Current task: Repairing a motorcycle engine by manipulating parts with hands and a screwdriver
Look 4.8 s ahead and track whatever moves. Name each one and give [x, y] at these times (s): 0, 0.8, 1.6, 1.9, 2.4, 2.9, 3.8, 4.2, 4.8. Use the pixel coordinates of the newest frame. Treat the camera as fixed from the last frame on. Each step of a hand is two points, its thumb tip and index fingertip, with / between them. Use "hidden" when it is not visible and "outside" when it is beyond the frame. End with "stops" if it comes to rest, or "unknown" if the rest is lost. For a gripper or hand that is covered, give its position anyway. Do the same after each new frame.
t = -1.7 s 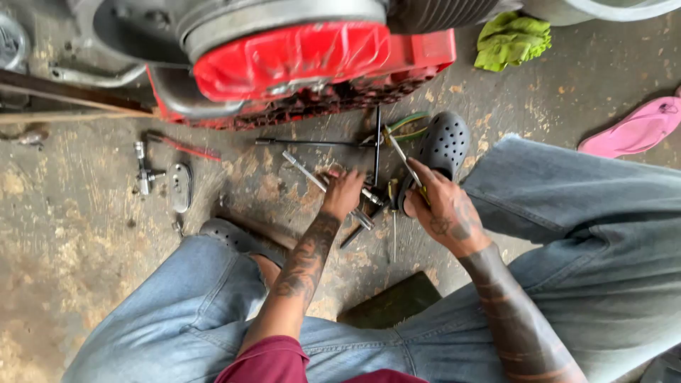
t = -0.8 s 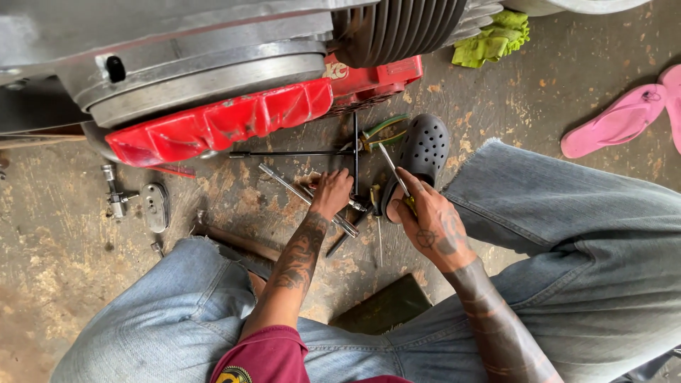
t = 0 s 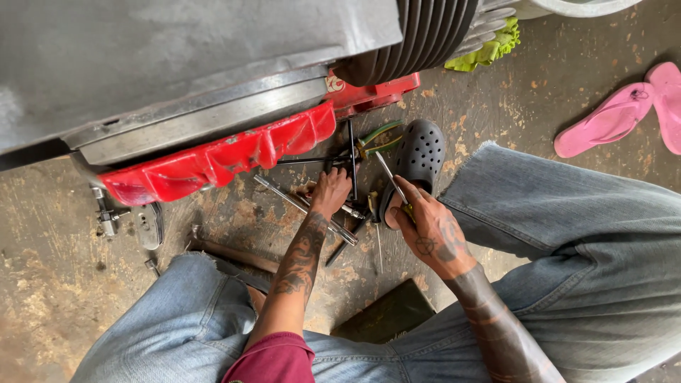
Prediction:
flathead screwdriver with black and yellow handle: [404, 202] [405, 198] [401, 200] [400, 201] [390, 199] [297, 235] [269, 294] [278, 256] [280, 265]
left hand: [344, 182]/[345, 179] [322, 177]/[325, 173] [332, 184]/[333, 184] [333, 180]/[335, 181] [342, 190]/[337, 176] [274, 255]/[273, 243] [235, 335]/[236, 324] [233, 318]/[229, 309] [250, 309]/[241, 292]
right hand: [394, 214]/[392, 175] [396, 210]/[392, 171] [392, 213]/[389, 174] [391, 214]/[388, 175] [380, 214]/[385, 202] [278, 247]/[287, 244] [262, 318]/[249, 308] [271, 276]/[262, 270] [268, 283]/[260, 279]

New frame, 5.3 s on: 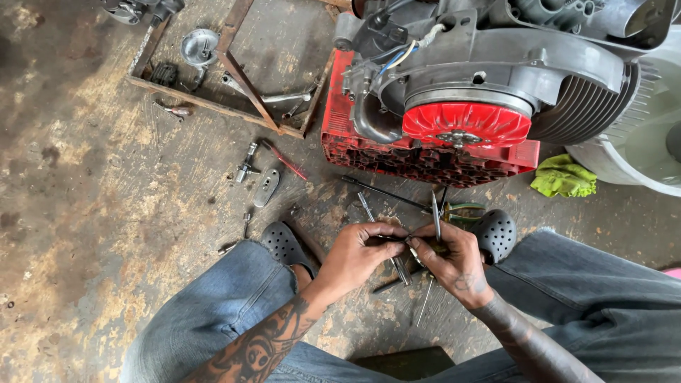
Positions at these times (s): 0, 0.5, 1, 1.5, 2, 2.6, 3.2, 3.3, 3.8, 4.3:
flathead screwdriver with black and yellow handle: [439, 242] [443, 246] [449, 241] [443, 244] [445, 245] [444, 263] [448, 263] [448, 263] [458, 250] [460, 248]
small metal screw with washer: [405, 239] [411, 240] [419, 238] [425, 243] [425, 246] [429, 250] [437, 254] [436, 255] [431, 248] [433, 249]
left hand: [401, 251]/[405, 239] [406, 251]/[411, 237] [412, 251]/[416, 234] [418, 258]/[422, 239] [423, 256]/[427, 242] [424, 265]/[430, 248] [422, 267]/[439, 252] [419, 268]/[439, 255] [423, 262]/[431, 246] [423, 262]/[431, 246]
right hand: [415, 246]/[414, 242] [414, 244]/[418, 237] [425, 241]/[424, 238] [434, 239]/[429, 242] [431, 242]/[429, 242] [435, 249]/[427, 254] [441, 249]/[433, 257] [445, 247]/[434, 256] [437, 249]/[431, 244] [436, 250]/[431, 242]

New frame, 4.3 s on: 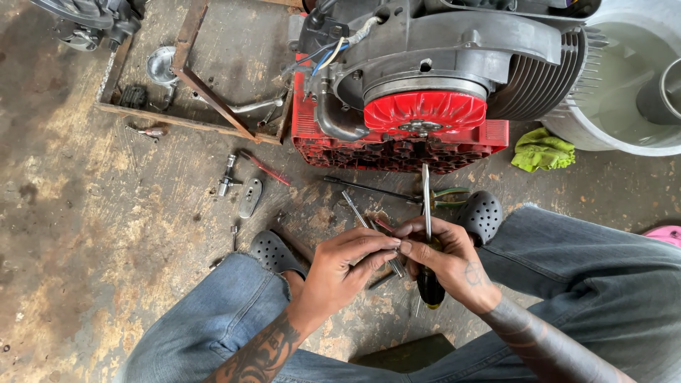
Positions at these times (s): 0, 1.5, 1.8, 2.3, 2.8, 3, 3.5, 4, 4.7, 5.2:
flathead screwdriver with black and yellow handle: [429, 240] [383, 213] [343, 194] [336, 196] [346, 205] [359, 225] [362, 223] [367, 215] [368, 214] [362, 199]
small metal screw with washer: [400, 245] [303, 183] [277, 195] [241, 188] [264, 174] [291, 166] [338, 127] [345, 115] stops
left hand: [391, 259]/[396, 243] [301, 190]/[300, 177] [272, 204]/[269, 193] [238, 196]/[235, 186] [262, 182]/[261, 175] [288, 175]/[286, 166] [334, 133]/[339, 127] [343, 117]/[342, 114] stops
right hand: [405, 245]/[399, 237] [364, 209]/[366, 199] [331, 188]/[355, 143] [323, 189]/[338, 141] [334, 202]/[349, 152] [352, 230]/[358, 198] [358, 229]/[360, 204] [363, 222]/[364, 195] [363, 220]/[368, 193] [356, 209]/[364, 175]

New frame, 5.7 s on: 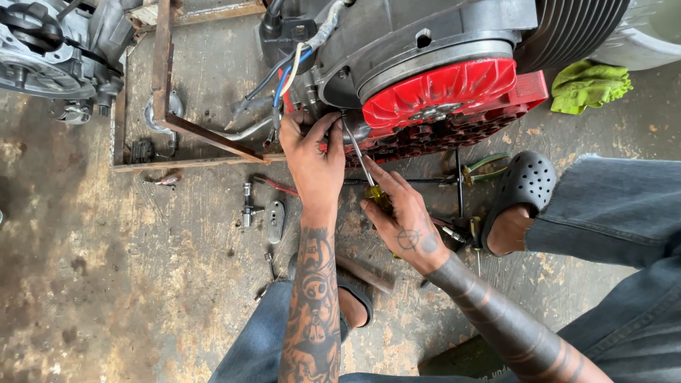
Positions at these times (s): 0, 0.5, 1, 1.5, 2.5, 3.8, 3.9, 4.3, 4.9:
flathead screwdriver with black and yellow handle: [375, 189] [370, 191] [372, 185] [372, 191] [369, 193] [374, 187] [376, 185] [391, 187] [384, 153]
right hand: [367, 202]/[364, 156] [362, 203]/[361, 158] [365, 201]/[365, 156] [363, 202]/[364, 155] [361, 202]/[364, 164] [360, 196]/[368, 165] [359, 195]/[364, 170] [368, 178]/[365, 169] [364, 155]/[386, 124]

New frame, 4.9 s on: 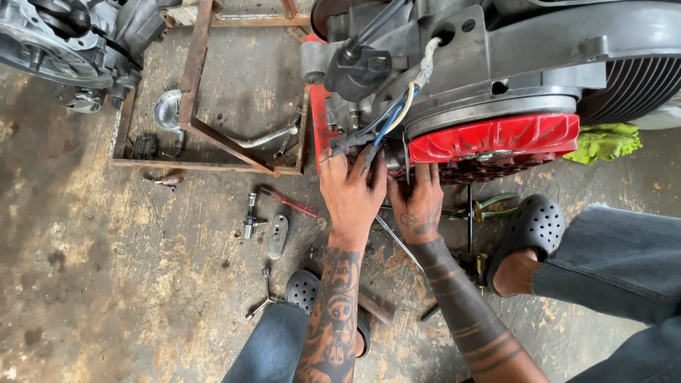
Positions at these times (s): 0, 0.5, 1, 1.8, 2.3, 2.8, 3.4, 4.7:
flathead screwdriver with black and yellow handle: [409, 179] [409, 184] [408, 186] [409, 183] [410, 193] [405, 190] [406, 194] [403, 207]
left hand: [381, 153]/[377, 150] [379, 157]/[378, 156] [384, 155]/[381, 165] [387, 142]/[385, 142] [379, 136]/[376, 133] [376, 136]/[373, 133] [378, 141]/[374, 134] [376, 159]/[374, 141]
right hand: [388, 178]/[413, 151] [384, 182]/[405, 159] [388, 184]/[407, 164] [387, 182]/[408, 168] [387, 184]/[402, 171] [388, 189]/[402, 180] [397, 199]/[404, 187] [396, 212]/[398, 199]

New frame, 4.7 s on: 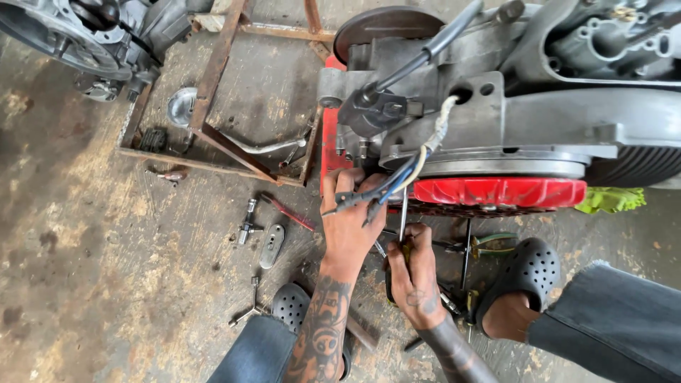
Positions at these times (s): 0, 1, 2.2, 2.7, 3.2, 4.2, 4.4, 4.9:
flathead screwdriver with black and yellow handle: [402, 244] [405, 243] [402, 233] [395, 235] [398, 238] [399, 241] [400, 246] [411, 303]
left hand: [381, 195]/[381, 177] [382, 190]/[377, 196] [380, 196]/[375, 181] [384, 193]/[382, 180] stops
right hand: [394, 248]/[398, 235] [395, 240]/[388, 236] [385, 222]/[408, 217] [383, 216]/[404, 207] [382, 217]/[406, 207] [377, 225]/[409, 212] [385, 249]/[415, 222] [421, 279]/[414, 276]

